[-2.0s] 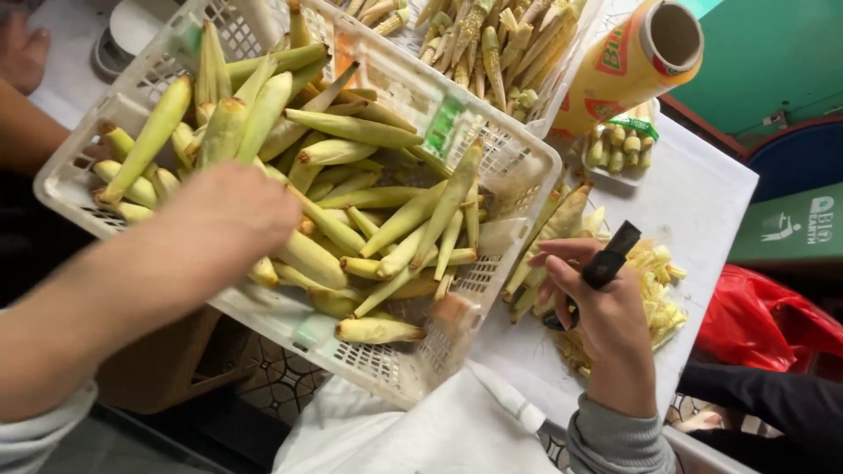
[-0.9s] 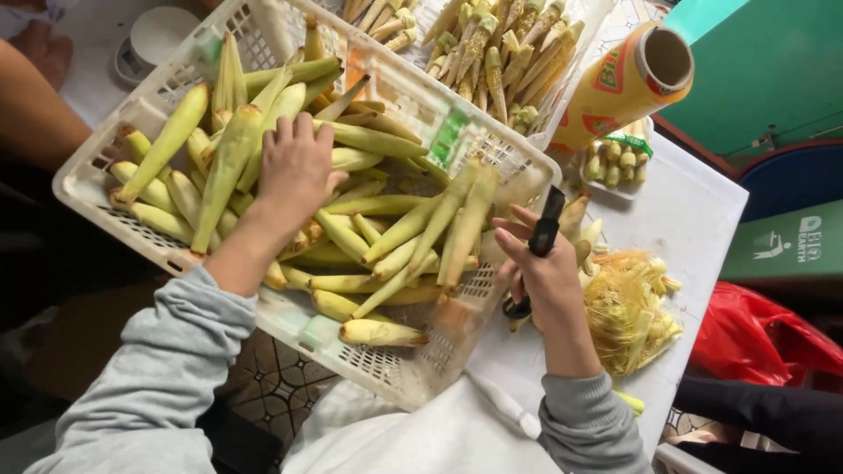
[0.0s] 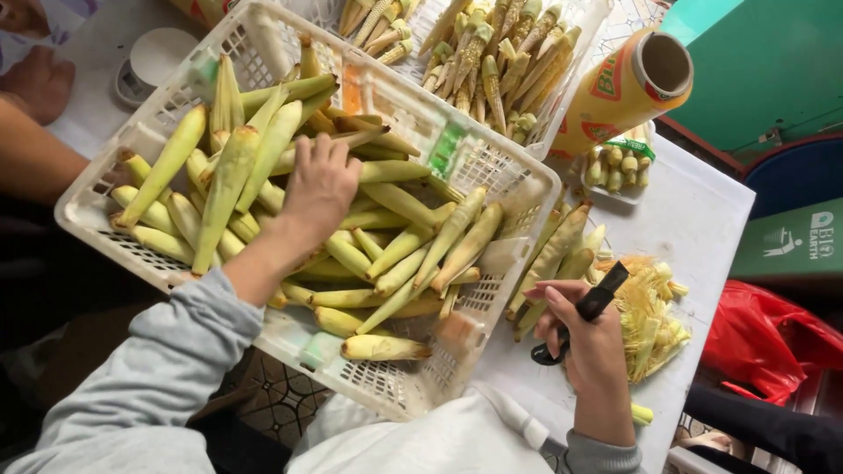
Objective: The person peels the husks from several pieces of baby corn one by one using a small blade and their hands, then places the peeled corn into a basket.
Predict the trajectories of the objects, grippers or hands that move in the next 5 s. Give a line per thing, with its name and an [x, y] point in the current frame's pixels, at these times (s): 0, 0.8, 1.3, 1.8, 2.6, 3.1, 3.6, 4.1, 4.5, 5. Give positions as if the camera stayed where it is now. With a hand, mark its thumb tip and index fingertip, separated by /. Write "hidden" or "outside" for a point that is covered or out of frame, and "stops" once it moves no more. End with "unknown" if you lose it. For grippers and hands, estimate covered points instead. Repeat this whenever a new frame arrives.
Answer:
black utility knife: [589, 307] [595, 314] [582, 316] [607, 324] [628, 342] [641, 282] [623, 277] [686, 287] [624, 291] [538, 268]
pale slender unhusked baby corn: [323, 147] [312, 126] [439, 269] stops
light green unhusked baby corn: hidden hidden hidden [343, 241] [594, 309] [612, 292] [589, 287] stops
large green unhusked baby corn: hidden hidden [407, 244] [407, 244] [407, 244] [407, 244] [407, 244] [410, 245] [401, 229] [496, 272]
left hand: [321, 176]/[342, 180] [356, 198]/[343, 141] [338, 250]/[360, 251] [303, 232]/[307, 240] [566, 333]/[565, 319] [443, 258]/[440, 247] [397, 274]/[387, 246] [411, 278]/[392, 254] [348, 266]/[357, 269] [454, 334]/[459, 300]
right hand: [549, 293]/[539, 289] [556, 297]/[546, 296] [540, 303]/[529, 302] [564, 308]/[554, 308] [578, 330]/[583, 290] [607, 266]/[618, 280] [600, 269]/[605, 284] [648, 266]/[646, 262] [581, 277]/[562, 258] [494, 271]/[485, 246]

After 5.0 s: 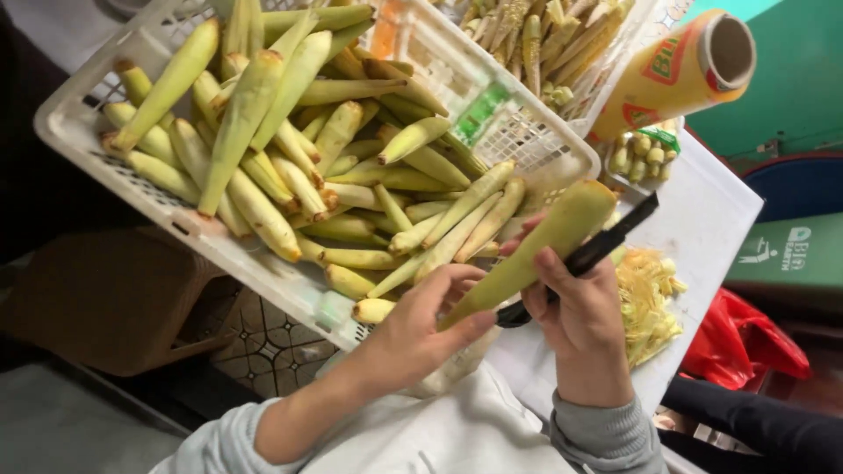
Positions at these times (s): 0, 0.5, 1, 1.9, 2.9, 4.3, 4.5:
black utility knife: [586, 255] [616, 265] [610, 256] [574, 237] [574, 255] [602, 271] [606, 272]
large green unhusked baby corn: [533, 254] [571, 256] [554, 250] [409, 202] stops
small tapered unhusked baby corn: hidden hidden [350, 210] [527, 231] [516, 239] [514, 258] [514, 259]
left hand: [494, 316]/[490, 279] [370, 284]/[353, 259] [300, 214]/[304, 212] [523, 270]/[504, 231] [513, 255]/[511, 228] [510, 266]/[512, 243] [511, 268]/[513, 242]
right hand: [540, 254]/[526, 226] [583, 247]/[569, 225] [570, 237]/[563, 215] [512, 247]/[535, 221] [521, 244]/[533, 213] [540, 260]/[554, 234] [544, 259]/[555, 237]

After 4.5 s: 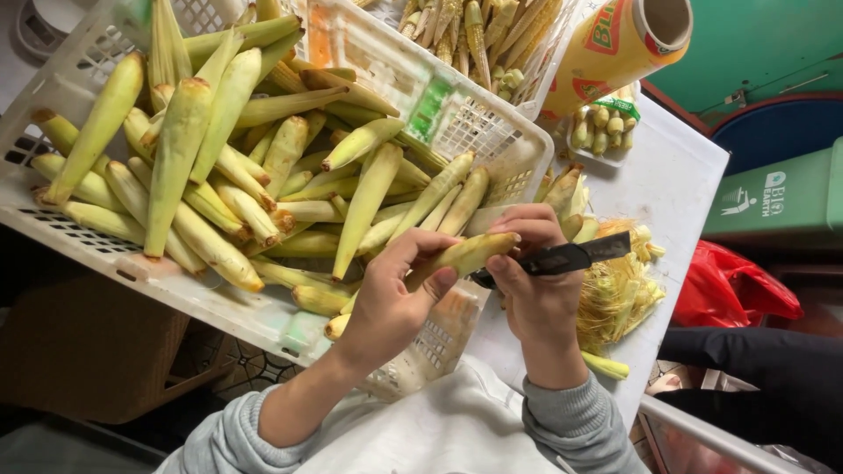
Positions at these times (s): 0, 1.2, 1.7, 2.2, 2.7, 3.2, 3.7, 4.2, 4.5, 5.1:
black utility knife: [556, 259] [711, 399] [742, 410] [646, 379] [641, 367] [610, 387] [599, 416] [589, 398] [564, 409] [547, 402]
small tapered unhusked baby corn: [464, 258] [634, 326] [614, 368] [609, 366] [597, 357] [566, 384] [501, 344] [506, 343] [505, 351] [507, 352]
left hand: [459, 268]/[460, 241] [645, 342]/[622, 311] [620, 384]/[612, 361] [609, 389]/[596, 360] [566, 365]/[560, 367] [541, 394]/[545, 400] [461, 341]/[491, 334] [511, 352]/[528, 352] [523, 363]/[534, 360] [531, 363]/[537, 361]
right hand: [493, 254]/[503, 229] [702, 378]/[682, 375] [738, 391]/[718, 387] [609, 374]/[624, 335] [606, 362]/[623, 324] [576, 394]/[597, 341] [619, 404]/[589, 386] [573, 411]/[601, 374] [559, 421]/[583, 392] [537, 427]/[560, 399]

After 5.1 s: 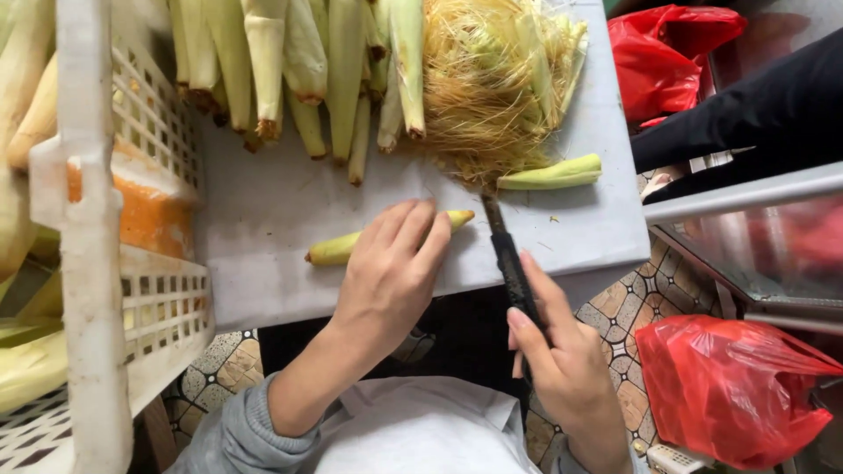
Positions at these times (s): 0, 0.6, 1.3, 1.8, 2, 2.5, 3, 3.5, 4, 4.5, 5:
black utility knife: [511, 274] [477, 277] [466, 269] [462, 266] [457, 260] [457, 263] [453, 246] [450, 238] [449, 237] [447, 230] [447, 229]
small tapered unhusked baby corn: [390, 237] [392, 236] [387, 236] [388, 235] [388, 234] [386, 232] [383, 220] [382, 215] [381, 212] [382, 203] [381, 201]
left hand: [438, 228]/[445, 219] [426, 230]/[435, 219] [417, 227]/[430, 223] [418, 230]/[429, 222] [425, 229]/[430, 221] [417, 226]/[427, 216] [410, 214]/[421, 201] [400, 207]/[424, 191] [406, 202]/[414, 183] [399, 198]/[410, 165] [394, 189]/[410, 172]
right hand: [517, 318]/[528, 257] [483, 320]/[485, 256] [474, 317]/[475, 256] [466, 315]/[469, 254] [460, 311]/[465, 248] [461, 316]/[467, 255] [459, 297]/[462, 233] [457, 292]/[462, 229] [456, 290]/[456, 225] [453, 282]/[455, 218] [454, 277]/[455, 213]

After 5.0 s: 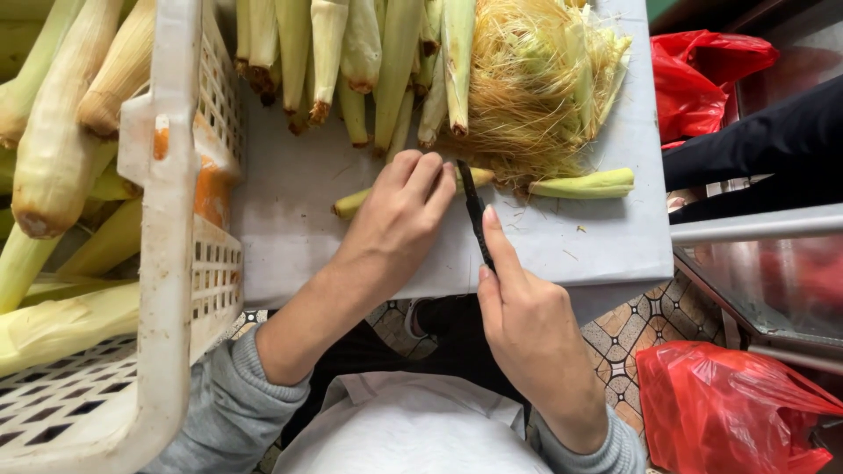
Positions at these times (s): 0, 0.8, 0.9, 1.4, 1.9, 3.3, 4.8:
black utility knife: [478, 226] [481, 239] [480, 236] [476, 230] [478, 227] [478, 229] [495, 276]
left hand: [428, 182]/[446, 166] [434, 203]/[459, 176] [436, 205]/[449, 198] [432, 192]/[444, 171] [434, 183]/[444, 162] [430, 184]/[441, 174] [441, 178]/[433, 173]
right hand: [480, 275]/[487, 211] [483, 291]/[489, 224] [485, 289]/[490, 222] [480, 283]/[486, 218] [483, 279]/[486, 214] [485, 283]/[487, 218] [499, 330]/[506, 267]

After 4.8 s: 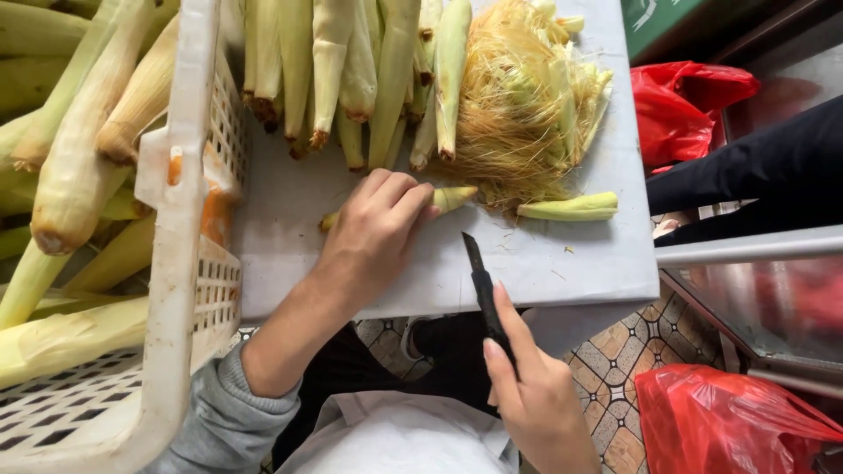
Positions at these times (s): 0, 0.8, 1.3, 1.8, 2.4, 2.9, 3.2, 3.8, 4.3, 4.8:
black utility knife: [487, 298] [623, 357] [638, 397] [618, 419] [585, 421] [560, 379] [545, 356] [517, 354] [503, 360] [506, 359]
small tapered unhusked baby corn: [400, 208] [539, 355] [541, 407] [492, 382] [538, 366] [531, 308] [512, 288] [502, 279] [495, 259] [502, 241]
left hand: [434, 204]/[427, 199] [550, 375]/[537, 367] [550, 459]/[534, 399] [519, 414]/[505, 333] [528, 381]/[524, 331] [520, 332]/[513, 297] [504, 312]/[498, 280] [494, 294]/[484, 263] [487, 274]/[475, 245] [487, 255]/[483, 223]
right hand: [491, 350]/[497, 289] [571, 365]/[563, 316] [605, 411]/[600, 310] [613, 410]/[583, 355] [577, 434]/[540, 403] [553, 396]/[524, 380] [538, 378]/[509, 380] [509, 379]/[516, 418] [498, 384]/[511, 422] [506, 384]/[527, 415]

